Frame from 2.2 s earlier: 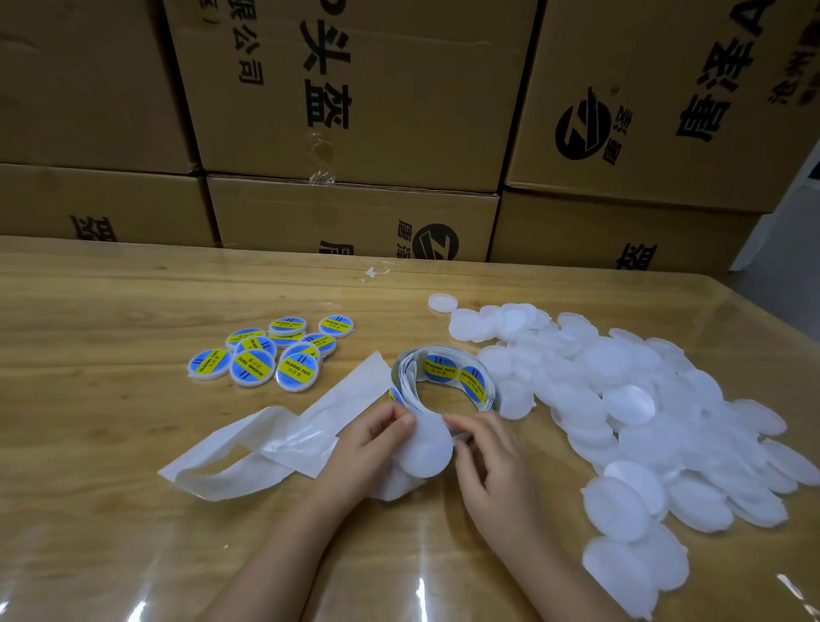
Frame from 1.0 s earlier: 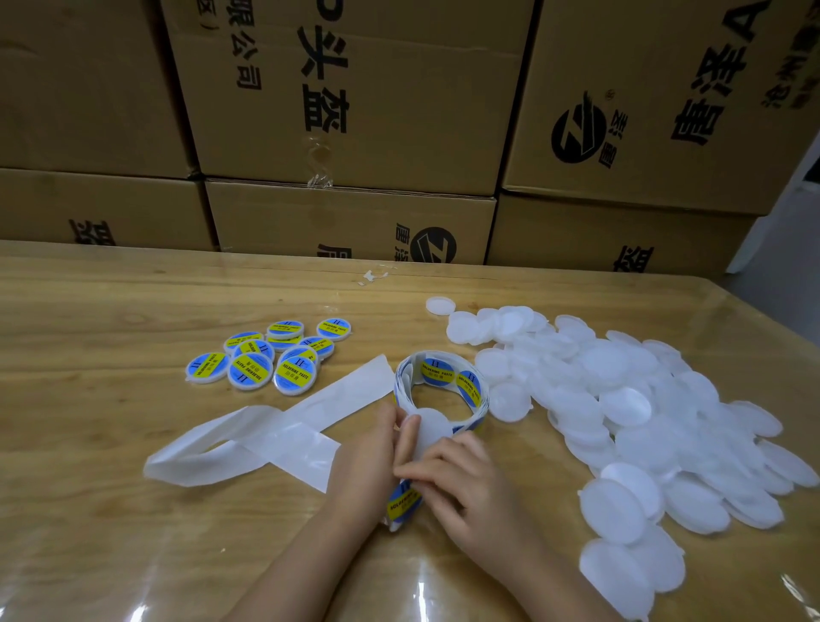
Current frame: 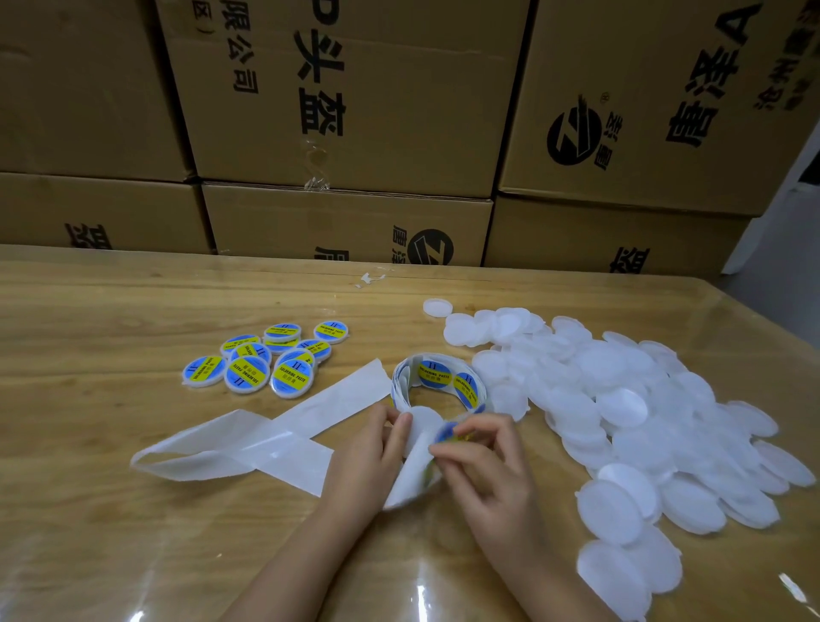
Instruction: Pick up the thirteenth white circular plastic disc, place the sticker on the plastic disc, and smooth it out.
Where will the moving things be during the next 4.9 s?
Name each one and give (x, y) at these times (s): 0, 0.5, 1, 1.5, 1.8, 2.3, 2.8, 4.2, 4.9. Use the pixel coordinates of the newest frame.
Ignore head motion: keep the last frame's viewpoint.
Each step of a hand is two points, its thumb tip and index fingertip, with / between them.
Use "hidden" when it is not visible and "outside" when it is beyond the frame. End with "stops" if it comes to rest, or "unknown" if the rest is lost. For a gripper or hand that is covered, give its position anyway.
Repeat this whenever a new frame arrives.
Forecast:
white plastic disc: (422, 427) (426, 414) (436, 419) (437, 421) (437, 422) (434, 424) (433, 421) (447, 461) (436, 437)
round blue and yellow sticker: (443, 444) (445, 419) (444, 420) (441, 423) (440, 423) (435, 425) (433, 422) (447, 462) (436, 439)
left hand: (406, 416)/(400, 435) (409, 418)/(419, 421) (416, 427)/(428, 420) (419, 429)/(428, 423) (421, 430)/(432, 424) (415, 431)/(423, 427) (412, 424)/(419, 426) (430, 445)/(445, 450) (420, 427)/(425, 426)
right hand: (445, 449)/(433, 442) (464, 427)/(467, 417) (462, 431)/(464, 417) (456, 433)/(458, 419) (456, 435)/(458, 427) (464, 427)/(450, 422) (453, 434)/(463, 397) (437, 442)/(454, 411) (436, 443)/(442, 414)

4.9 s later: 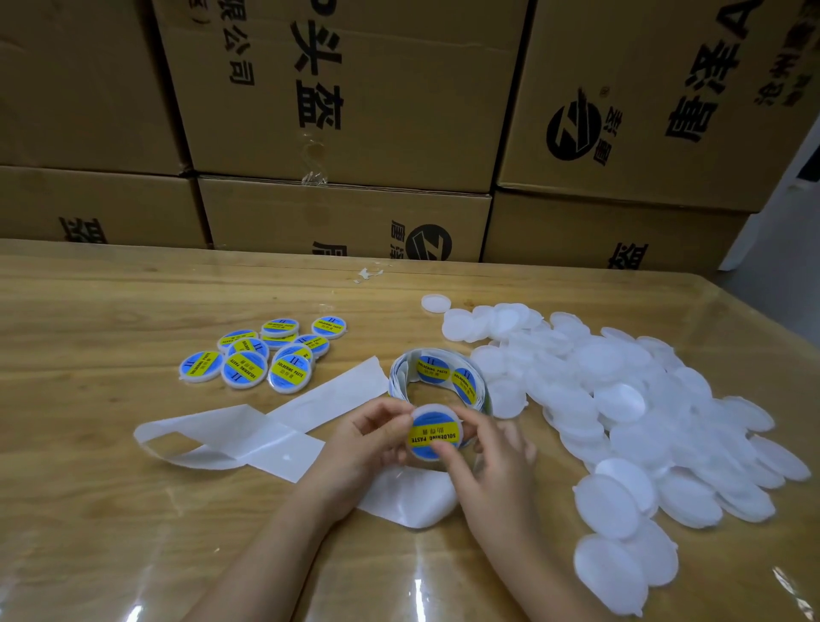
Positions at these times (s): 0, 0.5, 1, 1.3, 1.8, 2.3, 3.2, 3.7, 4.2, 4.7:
white plastic disc: (434, 432) (431, 434) (430, 449) (417, 444) (418, 459) (436, 434) (420, 447) (440, 428) (427, 426) (271, 367)
round blue and yellow sticker: (434, 433) (431, 434) (430, 449) (417, 444) (418, 459) (436, 434) (420, 447) (440, 428) (427, 426) (271, 367)
left hand: (418, 422)/(423, 421) (422, 415)/(428, 443) (428, 429)/(428, 451) (416, 411)/(430, 438) (425, 423)/(432, 448) (431, 443)/(430, 408) (416, 418)/(424, 415) (425, 433)/(433, 410) (407, 414)/(413, 393) (250, 366)/(245, 362)
right hand: (434, 438)/(440, 409) (418, 447)/(436, 403) (450, 432)/(446, 438) (412, 458)/(422, 413) (439, 438)/(430, 434) (451, 429)/(454, 405) (439, 445)/(439, 438) (454, 431)/(458, 423) (448, 433)/(447, 407) (438, 445)/(443, 463)

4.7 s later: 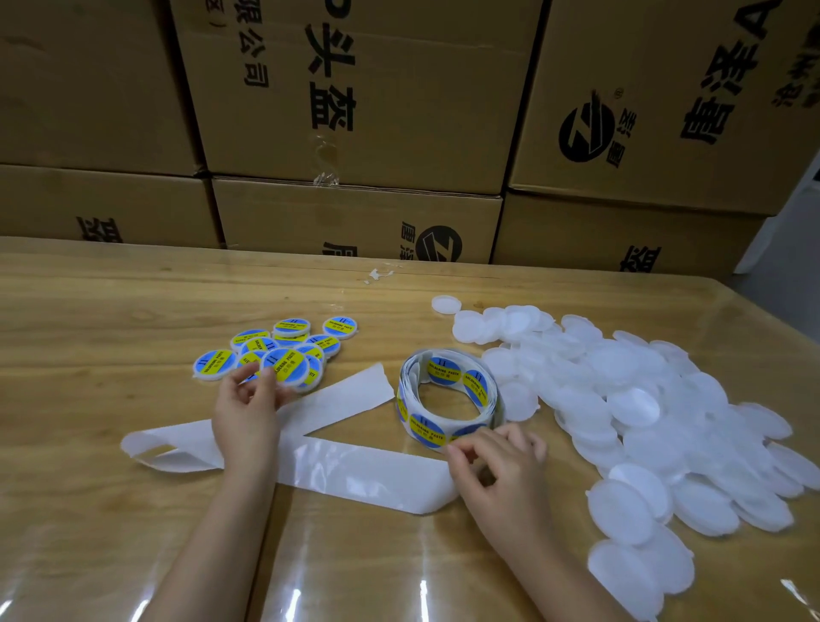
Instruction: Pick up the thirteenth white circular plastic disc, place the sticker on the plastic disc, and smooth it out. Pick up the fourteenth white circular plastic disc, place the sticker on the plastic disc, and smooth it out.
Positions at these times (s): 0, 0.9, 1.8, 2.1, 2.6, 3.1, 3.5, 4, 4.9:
white plastic disc: (284, 367) (275, 381) (269, 394) stops
white plastic disc: (516, 400) (516, 400) (516, 400) (518, 399) (529, 399) (445, 437) (455, 485) (421, 421) (424, 410)
sticker roll with trailing white backing strip: (447, 396) (447, 396) (447, 396) (448, 399) (449, 398) (449, 396) (450, 401) (462, 410) (460, 410)
round blue and yellow sticker: (284, 367) (275, 381) (269, 393) stops
round blue and yellow sticker: hidden hidden hidden (487, 464) (466, 442) (458, 454) (452, 464) (443, 478) (424, 496)
left hand: (263, 365)/(258, 361) (311, 416)/(295, 418) (448, 428)/(447, 432) (476, 468)/(482, 450) (432, 444)/(463, 452) (429, 407)/(440, 444) (456, 445)/(430, 481) (412, 395)/(391, 439) (409, 413)/(407, 429)
right hand: (450, 447)/(455, 465) (456, 444)/(455, 466) (518, 434)/(514, 412) (522, 423)/(518, 403) (528, 410)/(514, 385) (489, 430)/(466, 441) (495, 422)/(473, 406) (476, 434)/(475, 459) (432, 461)/(428, 469)

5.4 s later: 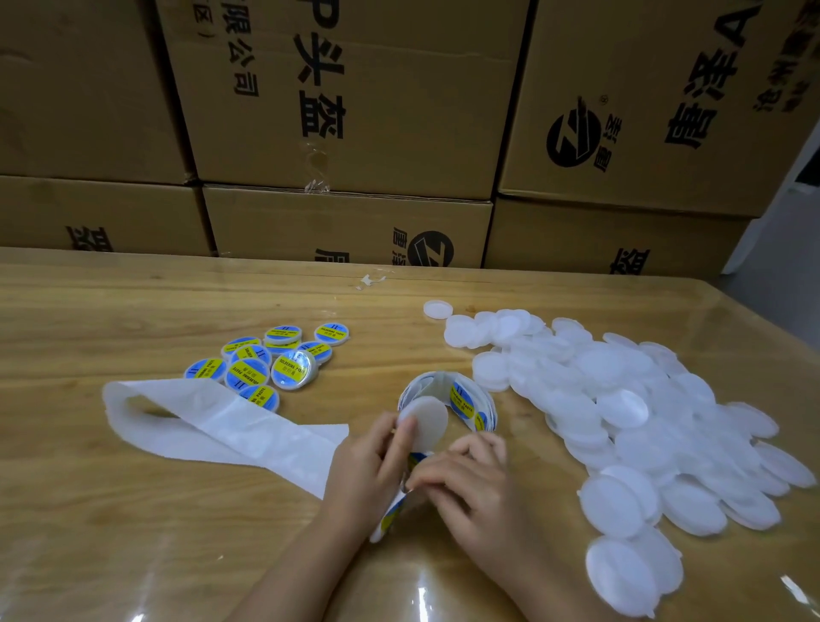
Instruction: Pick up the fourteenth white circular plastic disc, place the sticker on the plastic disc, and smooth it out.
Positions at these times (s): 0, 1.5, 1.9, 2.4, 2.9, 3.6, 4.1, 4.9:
white plastic disc: (422, 423) (421, 411) (436, 425) (441, 430) (443, 432) (445, 433) (449, 434) (456, 438)
round blue and yellow sticker: (392, 514) (452, 425) (457, 425) (452, 432) (448, 433) (449, 434) (451, 436) (458, 440)
left hand: (409, 422)/(403, 452) (422, 430)/(423, 450) (430, 442)/(435, 432) (433, 445)/(436, 440) (437, 447)/(440, 441) (439, 448)/(441, 444) (446, 449)/(447, 449) (454, 454)/(451, 458)
right hand: (419, 469)/(409, 478) (474, 426)/(476, 416) (475, 425)/(478, 415) (466, 429)/(469, 417) (461, 429)/(464, 416) (462, 431)/(463, 427) (461, 435)/(465, 430) (464, 432)/(470, 428)

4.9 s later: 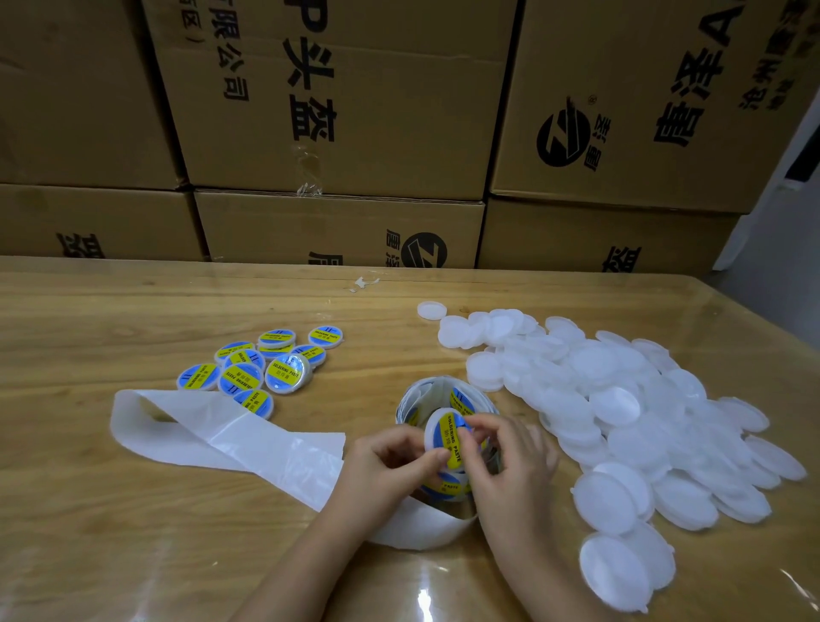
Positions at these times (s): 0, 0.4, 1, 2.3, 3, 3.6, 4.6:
white plastic disc: (448, 439) (444, 436) (435, 437) (429, 444) (428, 465) (430, 447) (429, 472)
round blue and yellow sticker: (451, 440) (444, 436) (435, 437) (429, 444) (428, 465) (430, 447) (429, 472)
left hand: (446, 454)/(444, 458) (435, 444)/(442, 450) (412, 424)/(426, 454) (411, 425)/(428, 414) (434, 428)/(441, 420) (417, 422)/(432, 410) (431, 434)/(442, 439)
right hand: (457, 432)/(463, 428) (443, 436)/(454, 410) (449, 449)/(447, 407) (437, 455)/(436, 416) (441, 445)/(441, 436) (422, 466)/(432, 415) (441, 448)/(437, 445)

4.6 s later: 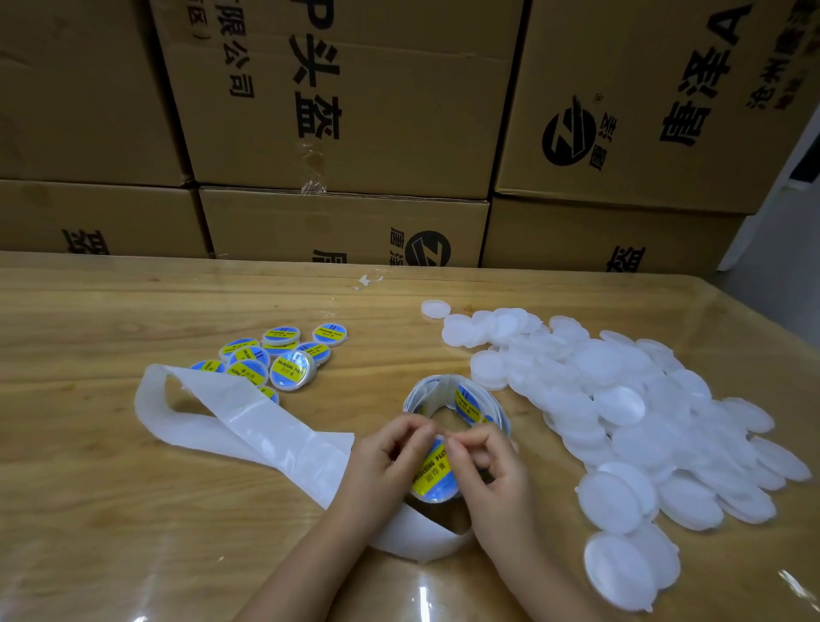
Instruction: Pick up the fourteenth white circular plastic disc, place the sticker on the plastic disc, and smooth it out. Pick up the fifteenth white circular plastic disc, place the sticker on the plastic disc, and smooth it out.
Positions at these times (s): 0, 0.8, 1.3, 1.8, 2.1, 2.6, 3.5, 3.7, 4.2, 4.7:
white plastic disc: (434, 469) (427, 461) (449, 439) (313, 398) (323, 394) (320, 384) stops
sticker roll with trailing white backing strip: (455, 426) (455, 426) (455, 426) (455, 426) (453, 430) (453, 430) (464, 433) (462, 434) (456, 436) (467, 411)
round blue and yellow sticker: (434, 469) (427, 461) (449, 439) (313, 398) (323, 394) (320, 384) stops
left hand: (437, 432)/(447, 437) (418, 420)/(438, 433) (465, 473)/(451, 410) (321, 419)/(286, 403) (328, 413)/(327, 420) (359, 421)/(336, 452) (465, 527)/(449, 512) (426, 517)/(414, 510) (368, 508)/(376, 478) (426, 463)/(415, 437)
right hand: (446, 446)/(442, 443) (444, 449)/(436, 437) (477, 433)/(468, 420) (459, 438)/(444, 429) (460, 437)/(444, 436) (473, 430)/(454, 452) (479, 426)/(469, 462) (475, 429)/(473, 463) (477, 424)/(484, 459) (475, 434)/(471, 419)

